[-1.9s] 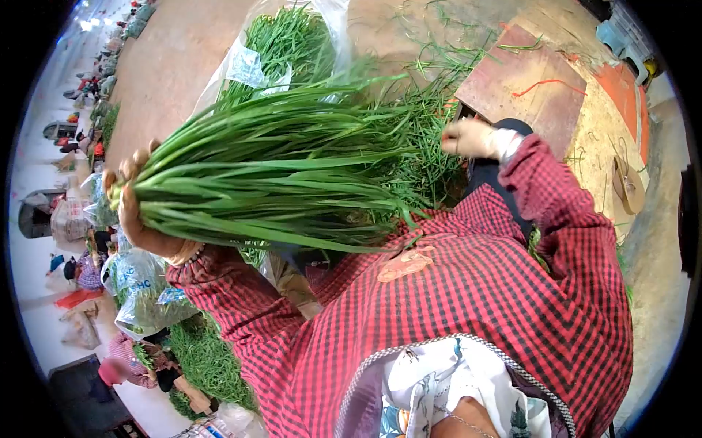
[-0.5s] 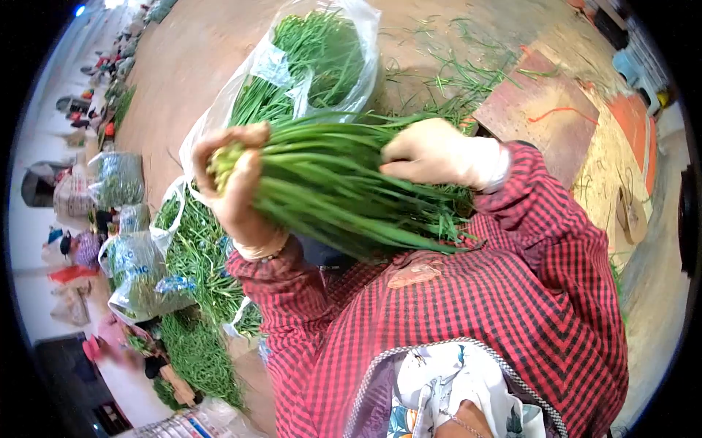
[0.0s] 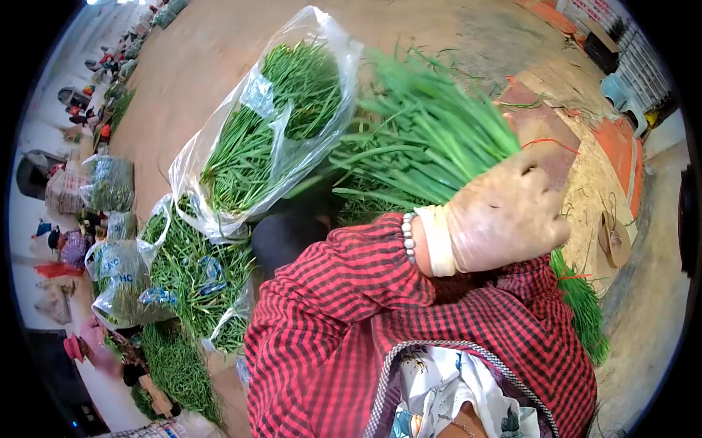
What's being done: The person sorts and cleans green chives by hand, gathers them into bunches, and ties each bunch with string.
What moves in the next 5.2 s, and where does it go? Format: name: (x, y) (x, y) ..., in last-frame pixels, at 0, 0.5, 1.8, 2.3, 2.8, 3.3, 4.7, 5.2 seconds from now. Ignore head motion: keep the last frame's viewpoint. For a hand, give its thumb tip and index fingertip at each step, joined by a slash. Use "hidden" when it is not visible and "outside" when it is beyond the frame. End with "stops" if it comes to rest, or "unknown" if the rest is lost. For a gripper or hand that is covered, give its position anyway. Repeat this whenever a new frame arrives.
bunch of green chives: (444, 137) (592, 127) (400, 215) (401, 223) (401, 221) (402, 230) (399, 221) (402, 229)
left hand: (534, 232)/(535, 227) (626, 259)/(625, 250) (464, 296)/(461, 291) (464, 296)/(460, 292) (464, 297)/(460, 293) (465, 298)/(462, 294) (470, 294)/(469, 296) (468, 306)/(469, 302)
right hand: (447, 235)/(441, 171) (525, 211)/(526, 177) (414, 139)/(417, 135) (411, 205)/(412, 202) (428, 207)/(424, 206) (407, 228)/(422, 217) (389, 241)/(394, 235) (390, 164)/(396, 167)

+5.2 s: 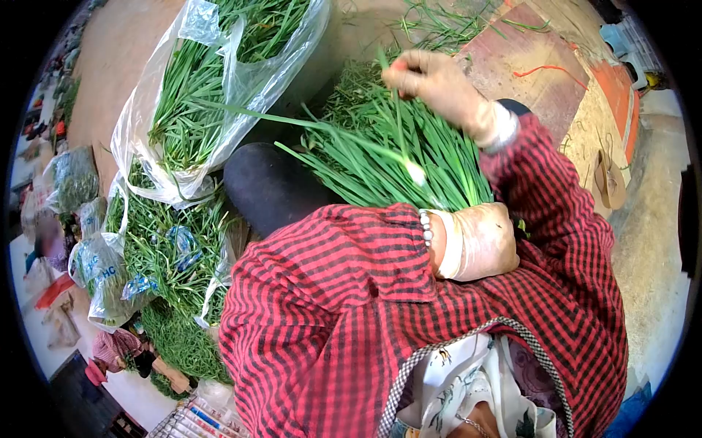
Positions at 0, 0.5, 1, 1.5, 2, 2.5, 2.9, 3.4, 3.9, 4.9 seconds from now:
bunch of green chives: (406, 162) (409, 171) (400, 177) (395, 188) (390, 183) (387, 168) (408, 169) hidden (631, 68) (549, 86)
left hand: (493, 262)/(494, 256) (475, 252)/(491, 247) (489, 265)/(491, 259) (485, 267)/(489, 262) (484, 262)/(485, 263) (482, 258)/(483, 255) (478, 254)/(491, 249) unknown
right hand: (388, 78)/(395, 82) (439, 49)/(442, 29) (392, 118)/(393, 107) (323, 184)/(324, 160) (334, 162)/(324, 129) (322, 60)/(326, 64) (388, 29)/(392, 22) unknown

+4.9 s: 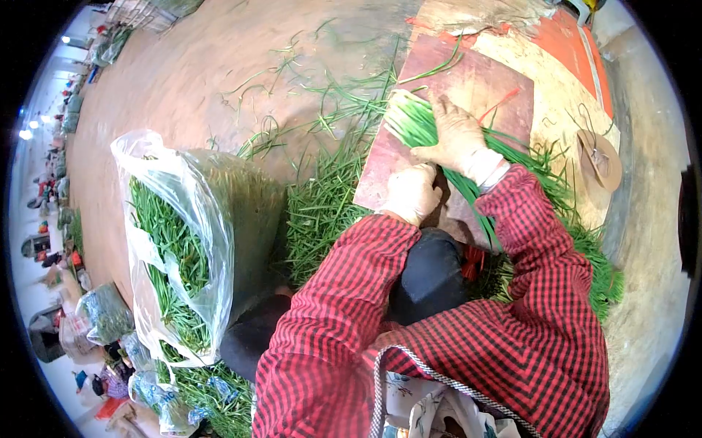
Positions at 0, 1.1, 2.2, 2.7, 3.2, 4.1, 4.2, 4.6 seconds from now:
bunch of green chives: hidden hidden (167, 291) (153, 301) (157, 318) (60, 322) (62, 357) (357, 357)
left hand: (438, 187)/(429, 179) (172, 354)/(173, 341) (160, 344)/(155, 334) (163, 342)/(161, 331) (155, 339)/(156, 328) (104, 399)/(68, 366) (114, 427)/(77, 380) (297, 311)/(335, 306)
right hand: (420, 147)/(435, 92) (170, 325)/(154, 313) (172, 307)/(164, 286) (162, 312)/(150, 296) (176, 324)/(149, 327) (53, 307)/(38, 248) (108, 366)/(53, 294) (329, 360)/(346, 321)

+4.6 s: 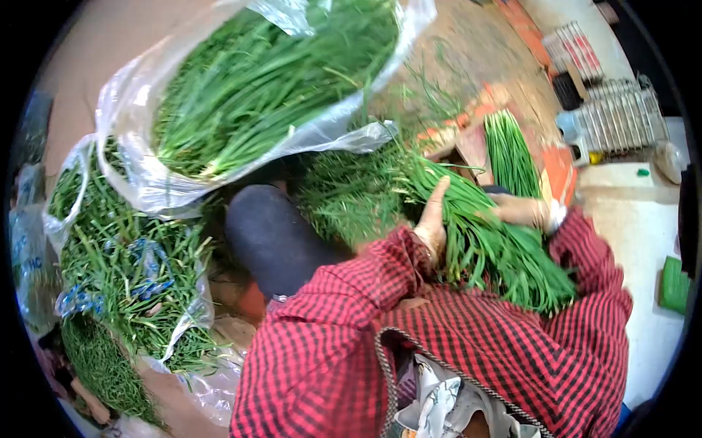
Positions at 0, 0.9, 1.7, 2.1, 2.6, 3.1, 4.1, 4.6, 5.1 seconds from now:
bunch of green chives: (483, 230) (413, 174) (403, 147) (409, 175) (437, 186) (424, 193) (355, 243) (352, 251) (368, 246)
left hand: (444, 172)/(471, 185) (466, 186)/(473, 188) (431, 176)/(453, 181) (409, 173)/(416, 177) (443, 229)/(445, 221) (392, 310)/(387, 266) (354, 347)/(353, 315) (364, 346)/(350, 312) (369, 348)/(361, 317)
right hand: (475, 219)/(464, 205) (450, 177)/(445, 171) (436, 136)/(434, 124) (414, 211)/(419, 195) (470, 165)/(432, 164) (483, 127)/(459, 111) (460, 165)/(457, 131) (450, 166)/(452, 135) (415, 198)/(408, 189)

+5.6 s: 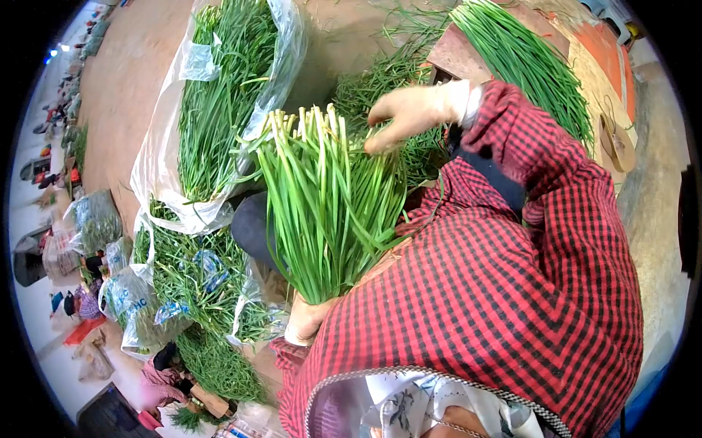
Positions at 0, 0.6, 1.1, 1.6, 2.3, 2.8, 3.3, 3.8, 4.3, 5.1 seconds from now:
bunch of green chives: (327, 208) (326, 213) (325, 210) (321, 212) (334, 206) (334, 204) (327, 210) (324, 211) (330, 210) (330, 230)
left hand: (345, 301)/(337, 271) (342, 304)/(334, 276) (340, 306)/(332, 273) (345, 293)/(340, 267) (353, 285)/(351, 268) (348, 279)/(347, 256) (339, 298)/(335, 269) (335, 297)/(332, 276) (313, 288)/(302, 249) (300, 297)/(292, 245)
right hand: (375, 148)/(382, 123) (396, 73)/(403, 70) (366, 110)/(366, 112) (334, 178)/(321, 134) (352, 164)/(363, 138) (338, 129)/(344, 120) (401, 67)/(411, 36) (387, 80)/(392, 60) (333, 139)/(327, 121) (308, 178)/(306, 166)

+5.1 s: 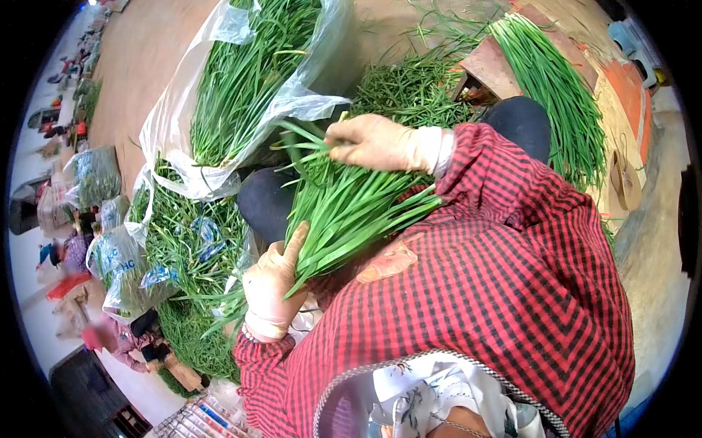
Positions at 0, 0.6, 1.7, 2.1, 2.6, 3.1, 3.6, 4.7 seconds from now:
left hand: (301, 278)/(303, 223) (296, 278)/(298, 231) (295, 274)/(292, 238) (292, 277)/(305, 237) (287, 276)/(305, 244) (295, 279)/(309, 245) (293, 273)/(311, 239) (300, 274)/(316, 240)
right hand: (333, 156)/(331, 145) (394, 129)/(400, 118) (433, 94)/(430, 104) (359, 206)/(369, 191) (420, 79)/(429, 77) (365, 161)/(370, 153) (360, 131)/(380, 120) (330, 179)/(336, 168)

